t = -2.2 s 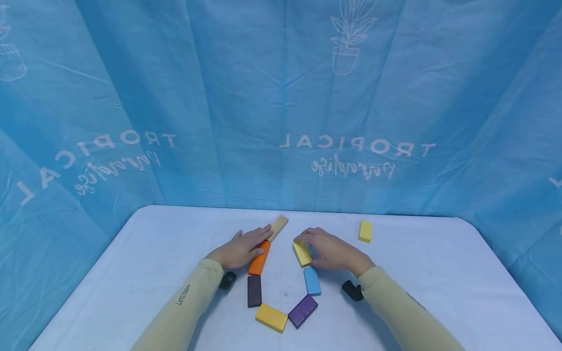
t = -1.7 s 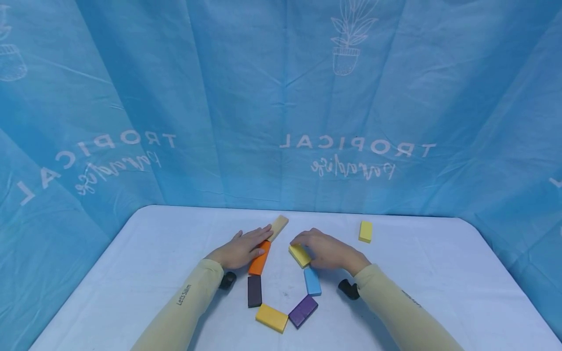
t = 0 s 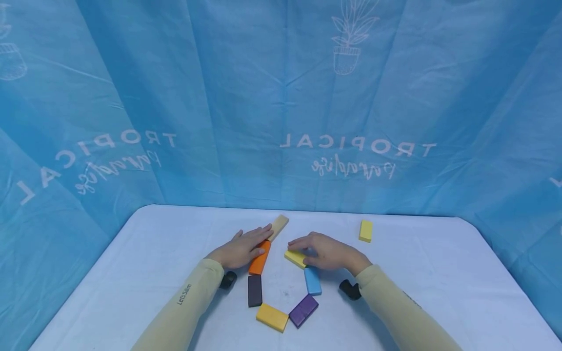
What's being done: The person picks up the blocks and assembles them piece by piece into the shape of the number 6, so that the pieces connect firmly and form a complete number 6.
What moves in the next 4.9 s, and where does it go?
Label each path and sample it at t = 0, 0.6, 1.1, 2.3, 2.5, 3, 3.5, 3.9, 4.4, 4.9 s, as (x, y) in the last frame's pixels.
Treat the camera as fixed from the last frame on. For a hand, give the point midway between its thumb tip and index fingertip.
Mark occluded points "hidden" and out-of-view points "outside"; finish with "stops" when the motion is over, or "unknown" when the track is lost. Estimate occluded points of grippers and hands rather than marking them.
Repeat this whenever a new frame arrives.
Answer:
right hand: (289, 254) (290, 255) (293, 250) (344, 223) (350, 220) (357, 218) (360, 222) (357, 228) stops

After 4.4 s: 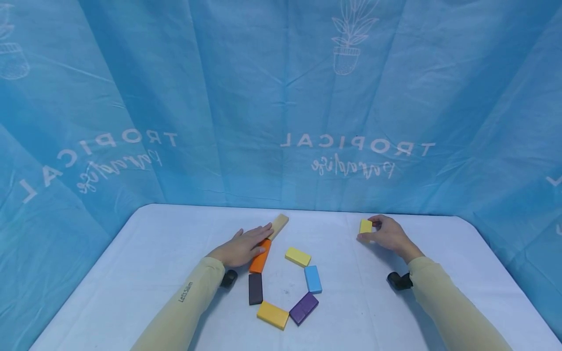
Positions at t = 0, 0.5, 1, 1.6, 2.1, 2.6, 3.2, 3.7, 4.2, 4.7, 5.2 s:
light yellow block: (365, 229) (364, 227) (356, 221) (340, 224) (325, 232) (311, 239) (297, 248) (290, 256) (282, 262) (277, 270) (279, 273)
right hand: (357, 229) (356, 225) (348, 219) (332, 222) (316, 231) (303, 239) (288, 248) (280, 256) (274, 266) (270, 273) (272, 274)

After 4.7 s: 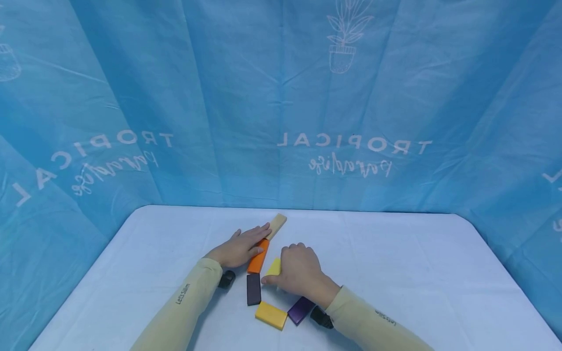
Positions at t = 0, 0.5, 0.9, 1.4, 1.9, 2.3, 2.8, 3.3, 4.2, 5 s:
right hand: (268, 274) (270, 274) (272, 274) (270, 275) (268, 272) (268, 270) (267, 270) (282, 251) (289, 253) (291, 255)

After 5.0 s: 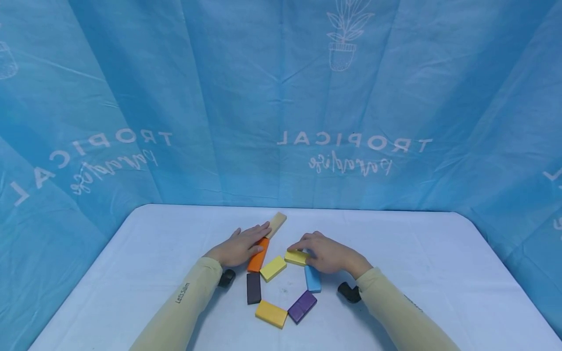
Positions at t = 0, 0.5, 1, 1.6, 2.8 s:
right hand: (291, 254) (292, 254) (299, 260) (305, 277) (303, 272)

